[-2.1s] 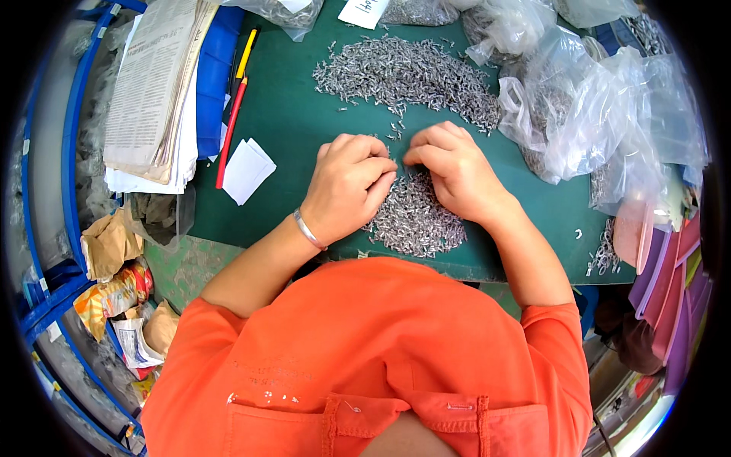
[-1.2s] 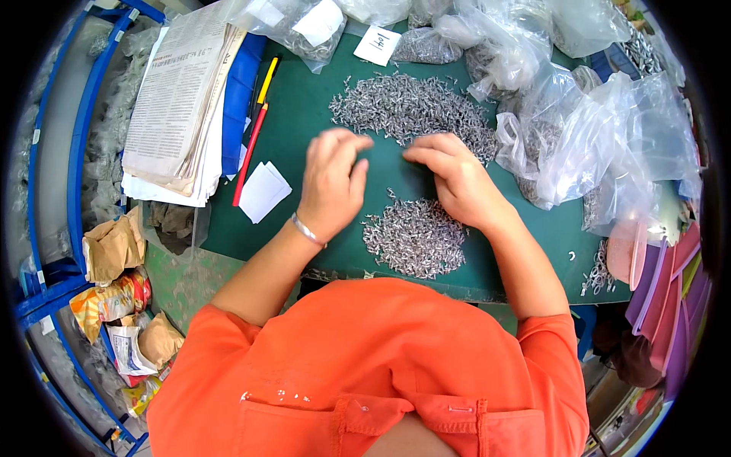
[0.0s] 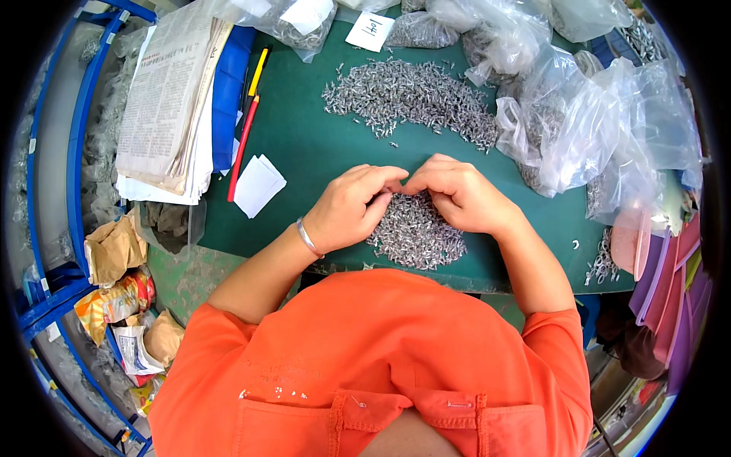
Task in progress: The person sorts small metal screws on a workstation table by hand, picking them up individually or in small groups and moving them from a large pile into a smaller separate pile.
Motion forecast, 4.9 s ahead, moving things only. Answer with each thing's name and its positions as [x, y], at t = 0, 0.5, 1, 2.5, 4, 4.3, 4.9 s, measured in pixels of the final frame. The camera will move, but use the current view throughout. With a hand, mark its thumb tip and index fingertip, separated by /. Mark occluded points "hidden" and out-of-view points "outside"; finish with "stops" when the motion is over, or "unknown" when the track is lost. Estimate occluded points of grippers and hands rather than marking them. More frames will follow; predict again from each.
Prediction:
small bunch of metal screws: [383, 125] [387, 150] [403, 187] hidden hidden hidden hidden
small bunch of metal screws: hidden hidden hidden hidden [359, 122] [362, 132] [381, 152]
left hand: [381, 191]/[402, 163] [360, 146]/[374, 111] [379, 182]/[400, 155] [368, 169]/[385, 129] [363, 181]/[381, 151] [346, 148]/[358, 114] [354, 158]/[372, 121]
right hand: [436, 191]/[406, 181] [426, 151]/[396, 129] [436, 180]/[408, 168] [424, 164]/[395, 149] [436, 182]/[405, 172] [408, 153]/[373, 131] [418, 158]/[386, 124]

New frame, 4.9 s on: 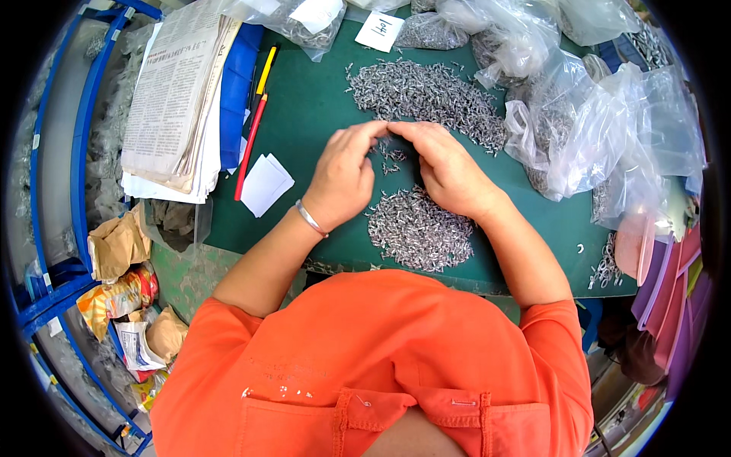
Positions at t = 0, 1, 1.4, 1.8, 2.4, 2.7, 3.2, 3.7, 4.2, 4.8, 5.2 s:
small bunch of metal screws: hidden [442, 146] [437, 143] [437, 143] [432, 146] [433, 142] [432, 167] hidden hidden hidden hidden
left hand: [362, 159]/[381, 123] [406, 171]/[425, 141] [407, 173]/[434, 151] [402, 182]/[434, 155] [398, 162]/[428, 124] [400, 155]/[427, 114] [402, 150]/[430, 112] [403, 155]/[430, 113] [400, 150]/[425, 107] [405, 148]/[432, 110] [404, 152]/[428, 118]
right hand: [426, 160]/[395, 126] [477, 175]/[461, 141] [473, 189]/[454, 167] [471, 187]/[452, 166] [466, 169]/[446, 141] [470, 161]/[450, 132] [477, 158]/[460, 129] [475, 163]/[457, 133] [479, 158]/[460, 128] [478, 163]/[461, 132] [474, 166]/[456, 140]

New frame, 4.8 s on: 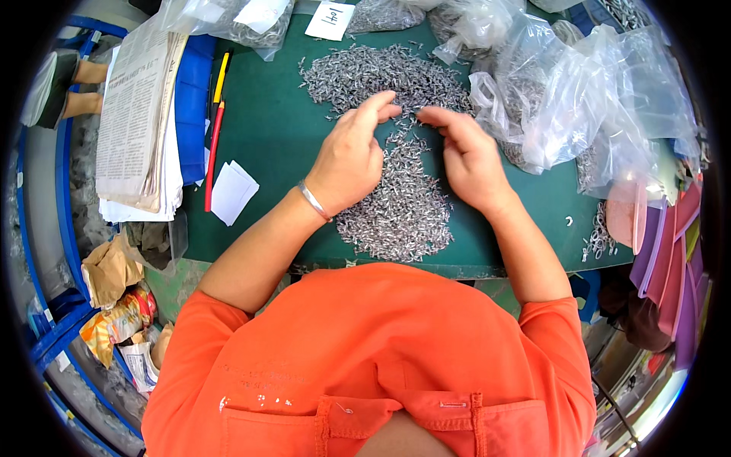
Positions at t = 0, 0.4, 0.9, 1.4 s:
right hand: [449, 143]/[426, 112] [445, 146]/[421, 122] [437, 144]/[408, 114] [448, 143]/[422, 117]

